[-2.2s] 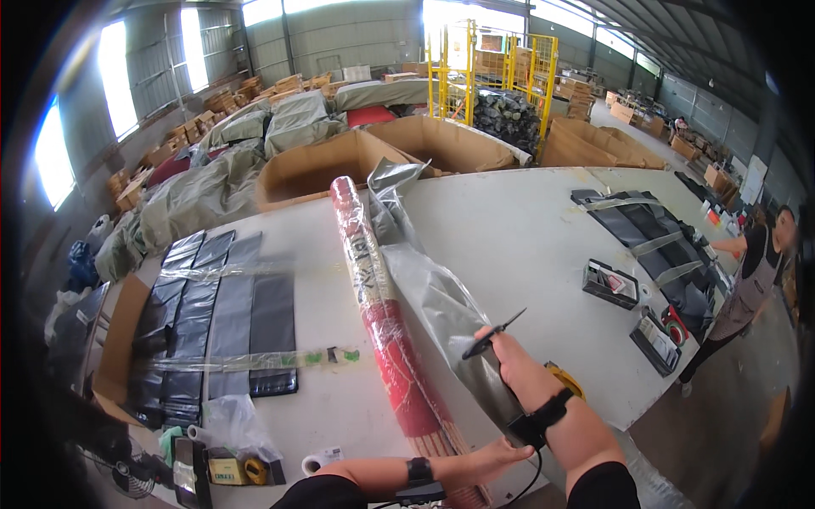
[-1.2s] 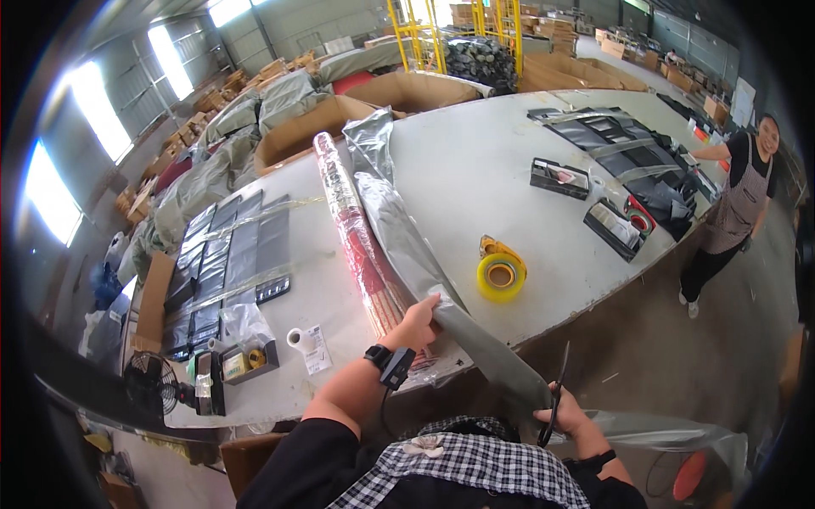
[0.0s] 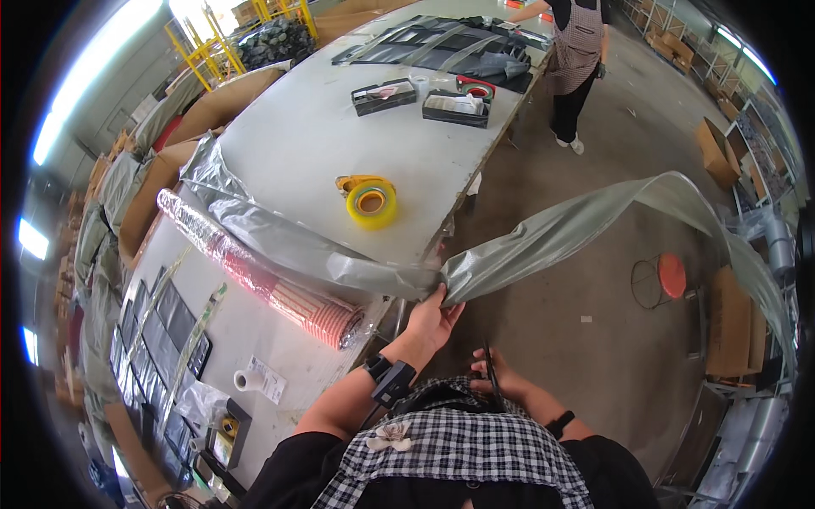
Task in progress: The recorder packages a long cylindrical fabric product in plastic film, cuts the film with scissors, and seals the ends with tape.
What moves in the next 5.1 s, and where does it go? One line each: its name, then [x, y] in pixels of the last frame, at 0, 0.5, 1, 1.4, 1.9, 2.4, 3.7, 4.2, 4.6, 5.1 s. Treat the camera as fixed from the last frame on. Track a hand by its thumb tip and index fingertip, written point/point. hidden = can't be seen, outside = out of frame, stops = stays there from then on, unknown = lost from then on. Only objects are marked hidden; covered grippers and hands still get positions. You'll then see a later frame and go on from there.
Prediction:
black scissors: [493, 375] [489, 325] [469, 317] [465, 317] [456, 297] [465, 221] [423, 148] stops
grey plastic film sleeve: [295, 251] [294, 239] [283, 238] [284, 235] [280, 233] [268, 230] [334, 230] [332, 257] [345, 250] [415, 262]
long grey plastic film supply strip: [611, 204] [629, 205] [649, 232] [644, 249] [632, 250] [662, 316] stops
left hand: [440, 285]/[448, 285] [443, 292]/[446, 289] [427, 299]/[428, 295] [424, 301]/[427, 299] [419, 305]/[423, 306] [363, 306]/[377, 301] [292, 213]/[308, 207] [448, 373]/[464, 361] [400, 349]/[421, 338] [380, 250]/[369, 232]
right hand: [469, 389]/[476, 359] [468, 325]/[469, 303] [446, 311]/[451, 311] [442, 312]/[447, 317] [439, 298]/[442, 309] [457, 236]/[477, 222] [511, 361]/[487, 353] [397, 311]/[385, 274] [422, 322]/[408, 298] [496, 342]/[476, 301]

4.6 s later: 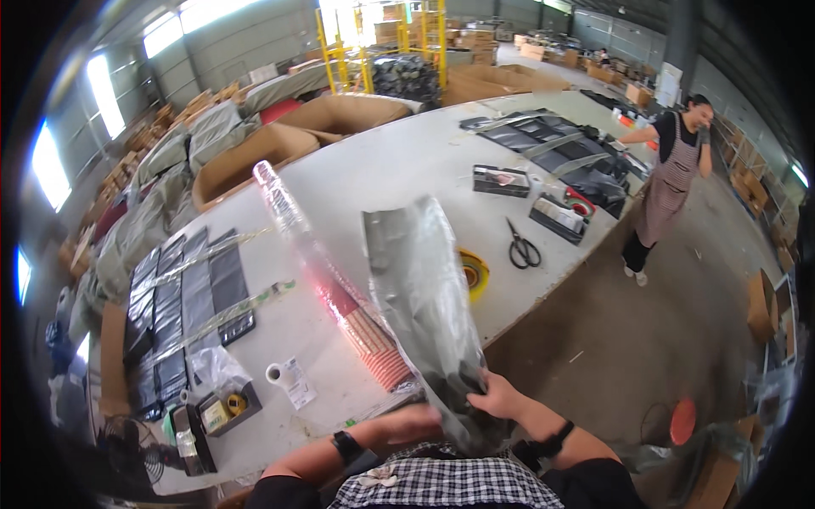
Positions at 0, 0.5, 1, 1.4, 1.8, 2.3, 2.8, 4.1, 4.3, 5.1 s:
red patterned rolled rug in clear wrap: [322, 277] [322, 277] [322, 277] [322, 277] [322, 277] [322, 277] [322, 277] [345, 338] [348, 341] [332, 317]
grey plastic film sleeve: [427, 312] [482, 346] [495, 373] [498, 352] [518, 369] [477, 413] [466, 423] [452, 437] [452, 434] [400, 420]
left hand: [439, 414]/[457, 411] [460, 326]/[455, 305] [446, 400]/[455, 387] [422, 385]/[431, 379] [479, 402]/[482, 384] [460, 423]/[467, 408] [454, 459]/[454, 443] [457, 479]/[455, 461] [436, 469]/[436, 449] [349, 385]/[351, 392]
right hand: [468, 399]/[463, 374] [519, 436]/[515, 397] [539, 332]/[535, 292] [578, 290]/[569, 286] [553, 344]/[556, 341] [488, 417]/[487, 420] [449, 398]/[442, 409] [468, 468]/[458, 463] [472, 453]/[463, 455] [392, 356]/[386, 358]

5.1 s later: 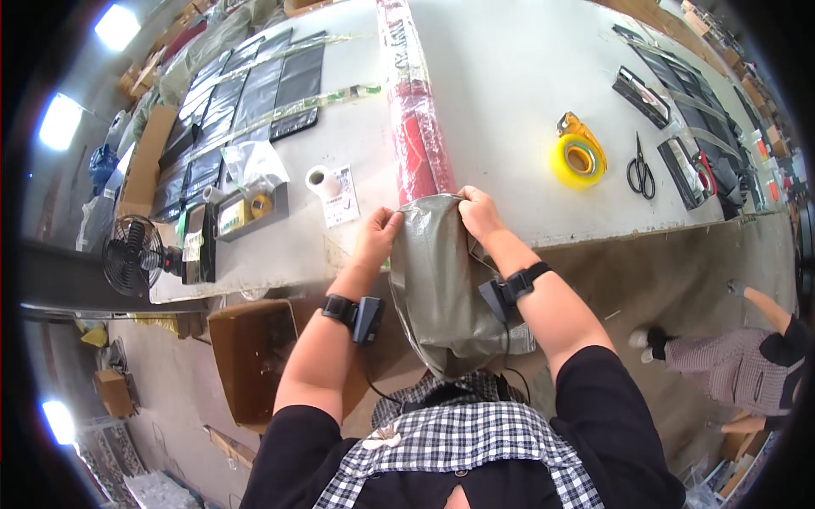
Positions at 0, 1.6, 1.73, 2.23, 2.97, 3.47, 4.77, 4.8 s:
red patterned rolled rug in clear wrap: [415, 134] [459, 224] [485, 225] [698, 470] outside [636, 465] hidden hidden
grey plastic film sleeve: [439, 280] [489, 362] [493, 364] [513, 376] [556, 400] [578, 378] [587, 424] [589, 420]
left hand: [402, 216]/[400, 225] [433, 193]/[460, 191] [450, 208]/[472, 201] [590, 488]/[667, 421] outside/[610, 500] [545, 399]/[557, 363] outside outside
right hand: [464, 203]/[456, 204] [528, 355]/[531, 351] [520, 370]/[523, 366] [539, 327]/[541, 317] [562, 382]/[555, 379] [582, 379]/[576, 377] [709, 460]/[707, 441] [715, 443]/[713, 426]

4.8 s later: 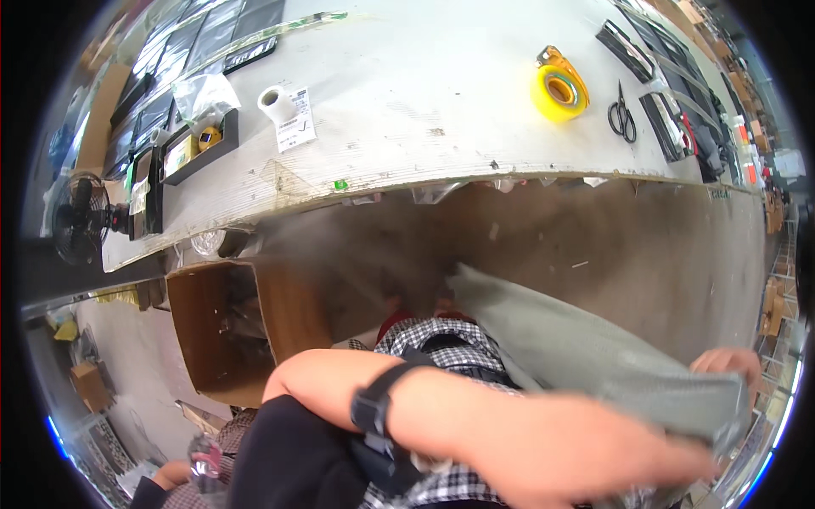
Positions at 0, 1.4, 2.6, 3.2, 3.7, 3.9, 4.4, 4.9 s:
grey plastic film sleeve: [592, 359] [538, 256] [624, 193] [486, 84] [440, 47] [437, 12] [485, 53] [458, 16]
left hand: outside/[706, 463] [542, 371]/[566, 265] [629, 252]/[634, 161] [452, 5]/[459, 19] outside/[364, 9] [396, 56]/[399, 74] [476, 149]/[473, 161] [419, 47]/[419, 57]
right hand: [725, 388]/[720, 371] [562, 185]/[540, 177] [560, 288]/[560, 245] [508, 227]/[531, 216] [453, 8]/[455, 31] outside [521, 282]/[522, 270] [491, 123]/[496, 130]

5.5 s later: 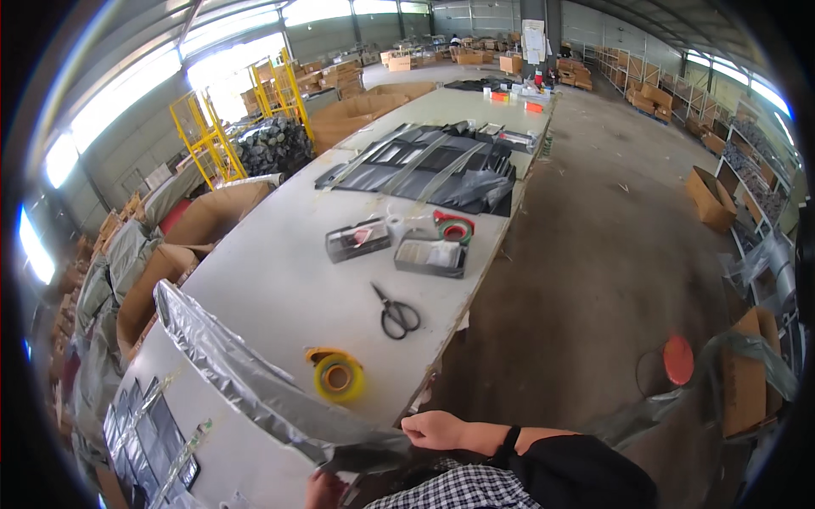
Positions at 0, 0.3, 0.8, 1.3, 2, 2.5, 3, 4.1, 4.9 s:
left hand: [332, 474]/[335, 477] [310, 480]/[318, 484] [419, 440]/[414, 439] [539, 256]/[534, 254] [560, 190]/[555, 194] [570, 133]/[570, 134] [554, 107]/[551, 108] [528, 94]/[527, 95] [534, 89]/[532, 90]
right hand: [415, 439]/[419, 435] [504, 405]/[509, 400] [565, 343]/[566, 347] [656, 389]/[661, 395] [619, 208]/[619, 210] [637, 236]/[636, 238] [631, 169]/[631, 169] [599, 131]/[598, 133] [580, 135]/[581, 137]

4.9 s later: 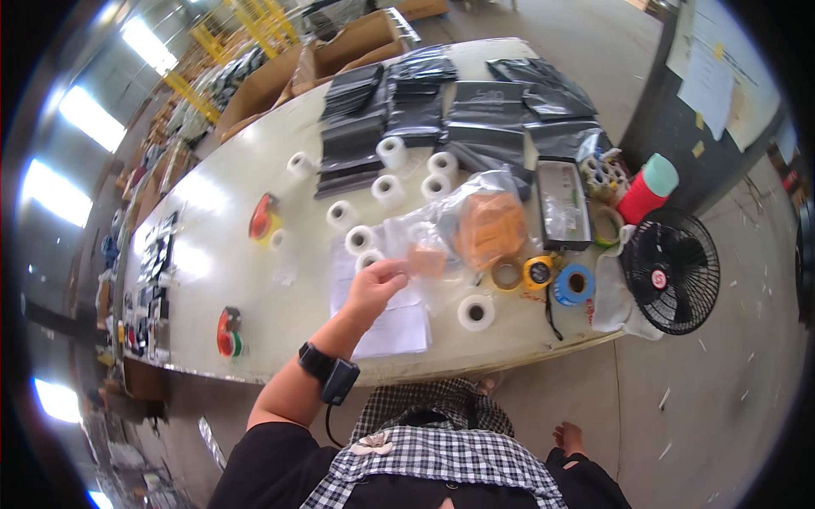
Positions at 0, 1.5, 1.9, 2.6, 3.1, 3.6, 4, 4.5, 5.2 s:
small orange tag: [427, 261] outside [245, 493] [198, 459] [173, 436] [153, 400] [157, 411] [152, 400] [150, 396]
left hand: [410, 278]/[416, 270] outside [253, 487]/[258, 489] [198, 457]/[199, 459] [172, 435]/[172, 436] [152, 401]/[153, 400] [156, 412]/[158, 413] [150, 400]/[151, 400] [149, 396]/[150, 396]
right hand: [565, 420]/[561, 421] [195, 412]/[202, 410] [175, 403]/[179, 400] [136, 365]/[139, 364] [132, 342]/[132, 338] [135, 336]/[135, 333] [133, 305]/[133, 303] [138, 306]/[138, 305] [139, 308]/[138, 303]

